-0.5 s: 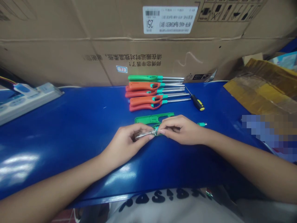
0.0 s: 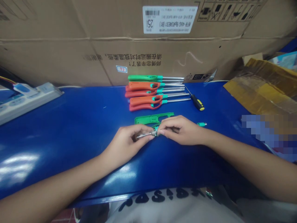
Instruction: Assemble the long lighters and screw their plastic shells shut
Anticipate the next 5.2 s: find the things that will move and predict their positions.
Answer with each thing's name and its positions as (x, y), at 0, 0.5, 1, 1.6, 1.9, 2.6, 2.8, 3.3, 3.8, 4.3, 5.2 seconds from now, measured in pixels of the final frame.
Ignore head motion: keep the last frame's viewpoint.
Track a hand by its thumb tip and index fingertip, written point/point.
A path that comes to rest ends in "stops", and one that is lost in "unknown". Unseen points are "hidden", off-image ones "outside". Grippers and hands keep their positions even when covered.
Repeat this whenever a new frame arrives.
left hand: (154, 137)/(155, 134) (155, 136)/(156, 132) (155, 136)/(156, 131) (154, 136)/(154, 128) (153, 135)/(154, 130) (153, 133)/(155, 130) (154, 134)/(157, 130) (154, 133)/(157, 130) (146, 137)/(145, 133) (143, 135)/(146, 134) (142, 134)/(143, 136)
right hand: (160, 133)/(159, 137) (160, 132)/(158, 136) (159, 132)/(157, 136) (159, 128)/(160, 131) (160, 127)/(160, 129) (158, 126)/(160, 129) (159, 126)/(160, 129) (159, 127)/(160, 130) (160, 124)/(158, 124) (161, 124)/(157, 125) (158, 144)/(147, 131)

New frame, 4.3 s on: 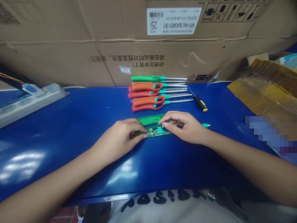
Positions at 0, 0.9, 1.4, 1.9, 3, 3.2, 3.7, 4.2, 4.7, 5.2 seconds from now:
left hand: (145, 135)/(149, 134) (144, 134)/(146, 136) (144, 134)/(146, 135) (146, 134)/(149, 135) (146, 135)/(147, 134) (146, 135)/(147, 134) (145, 135)/(147, 134) (151, 139)/(157, 135) (152, 142)/(161, 135) (152, 141)/(160, 134)
right hand: (164, 125)/(160, 126) (160, 144)/(150, 131) (160, 144)/(151, 131) (160, 140)/(152, 131) (163, 142)/(152, 133) (163, 145)/(151, 134) (169, 126)/(161, 121) (167, 133)/(168, 132) (170, 131)/(168, 134) (170, 131)/(169, 134)

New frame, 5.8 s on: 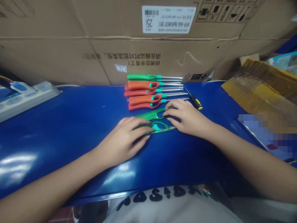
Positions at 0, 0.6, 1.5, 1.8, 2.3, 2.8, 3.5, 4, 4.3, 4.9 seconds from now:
green long lighter body with metal tube: (160, 128) (158, 130) (156, 130) (156, 130) (155, 128) (156, 126) (156, 127) (156, 125) (156, 129) (155, 123)
green plastic shell half: (153, 115) (153, 122) (152, 128) (151, 128) (151, 125) (152, 124) (152, 126) (151, 124) (152, 128) (150, 122)
teal plastic collar: hidden hidden hidden hidden hidden hidden (200, 119) (207, 119) (208, 118) hidden
left hand: (147, 137)/(154, 132) (142, 130)/(145, 121) (144, 135)/(146, 129) (143, 136)/(145, 129) (143, 132)/(145, 123) (143, 129)/(145, 124) (147, 133)/(151, 127) (149, 132)/(150, 119) (149, 136)/(151, 128) (145, 131)/(148, 124)
right hand: (168, 118)/(163, 117) (162, 118)/(162, 118) (160, 133)/(157, 124) (160, 133)/(156, 123) (161, 130)/(161, 123) (162, 128)/(164, 125) (159, 129)/(158, 125) (161, 122)/(161, 123) (161, 131)/(155, 128) (166, 124)/(164, 119)

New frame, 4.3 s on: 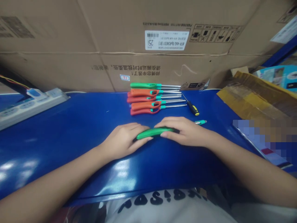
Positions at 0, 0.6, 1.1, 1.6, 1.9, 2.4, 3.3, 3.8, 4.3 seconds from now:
green long lighter body with metal tube: (156, 132) (155, 126) (155, 128) (150, 117) (151, 118) (157, 124) (155, 128) stops
green plastic shell half: (152, 131) (151, 126) (150, 127) (144, 118) (146, 119) (151, 124) (149, 129) (147, 130) (150, 129)
teal plastic collar: (202, 122) hidden hidden (182, 108) (181, 112) (168, 122) (165, 126) stops
left hand: (150, 139)/(151, 132) (146, 134)/(149, 128) (145, 134)/(147, 130) (138, 124)/(138, 120) (138, 124)/(140, 119) (141, 129)/(144, 124) (145, 136)/(147, 133) (146, 136)/(145, 136) (145, 135)/(147, 130)
right hand: (161, 134)/(155, 131) (165, 128)/(164, 124) (161, 130)/(160, 126) (181, 113)/(181, 109) (179, 114)/(177, 112) (171, 122)/(162, 116) (166, 127)/(163, 127) (166, 128)/(163, 130) (163, 129)/(163, 131)

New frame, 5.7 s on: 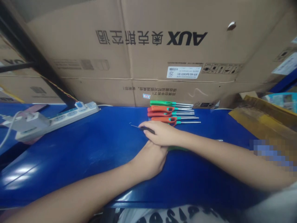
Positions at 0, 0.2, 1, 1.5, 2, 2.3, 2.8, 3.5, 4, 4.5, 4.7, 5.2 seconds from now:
green long lighter body with metal tube: (173, 148) (176, 147) (185, 145) (184, 143) (184, 143) (184, 143) (184, 143) (184, 143) (184, 143) (185, 144) (185, 144) (182, 144)
green plastic shell half: (171, 148) (174, 147) (182, 145) (182, 144) (182, 144) (182, 144) (182, 144) (182, 144) (182, 143) (183, 144) (183, 144) (180, 144)
black and yellow screwdriver: (146, 129) (143, 127) (193, 117) (189, 122) (188, 125) (200, 113) (195, 122) (193, 122) (198, 123) (197, 123) (196, 124) (192, 126)
tiny silver screw: (130, 124) (130, 124) hidden hidden (164, 133) (166, 137) (169, 144) (170, 145) hidden hidden hidden hidden
left hand: (166, 153)/(173, 144) (165, 154)/(173, 142) (173, 153)/(177, 142) (167, 137)/(166, 129) (164, 133)/(164, 133) (167, 137)/(166, 137) (170, 143)/(169, 144) (171, 146)/(170, 147) (171, 147)/(171, 148) (172, 149)/(173, 150) (173, 150)/(175, 148) (171, 154)/(174, 142)
right hand: (147, 132)/(139, 129) (142, 130)/(136, 127) (192, 114)/(186, 115) (191, 118)/(187, 122) (189, 121)/(186, 125) (199, 110)/(202, 113) (196, 110)/(194, 114) (193, 117)/(195, 114) (193, 122)/(201, 110) (187, 129)/(196, 109) (187, 128)/(196, 110) (183, 133)/(191, 113)

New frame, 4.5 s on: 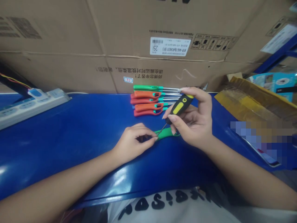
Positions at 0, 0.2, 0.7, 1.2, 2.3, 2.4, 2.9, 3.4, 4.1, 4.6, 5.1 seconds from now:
green long lighter body with metal tube: (169, 133) (169, 133) (167, 132) (165, 133) (174, 134) (175, 132) stops
green plastic shell half: (167, 133) (167, 133) (165, 132) (164, 133) (171, 134) (172, 132) stops
black and yellow screwdriver: (176, 110) (176, 110) (173, 113) (170, 116) (166, 111) (168, 110) (180, 117) (178, 115) (177, 116) (182, 117) (177, 116)
left hand: (156, 139)/(157, 139) (157, 140)/(159, 137) (156, 143)/(159, 130) (155, 142)/(158, 131) (162, 142)/(165, 134) (164, 142)/(167, 133) (167, 142)/(171, 133) (167, 142)/(169, 134) (167, 142)/(168, 135) stops
right hand: (169, 117)/(180, 92) (169, 116)/(179, 92) (166, 121)/(175, 98) (164, 124)/(171, 102) (165, 110)/(157, 99) (163, 114)/(159, 99) (177, 115)/(169, 102) (183, 112)/(167, 105) (182, 112)/(166, 104) (172, 123)/(169, 108) (181, 113)/(167, 104)

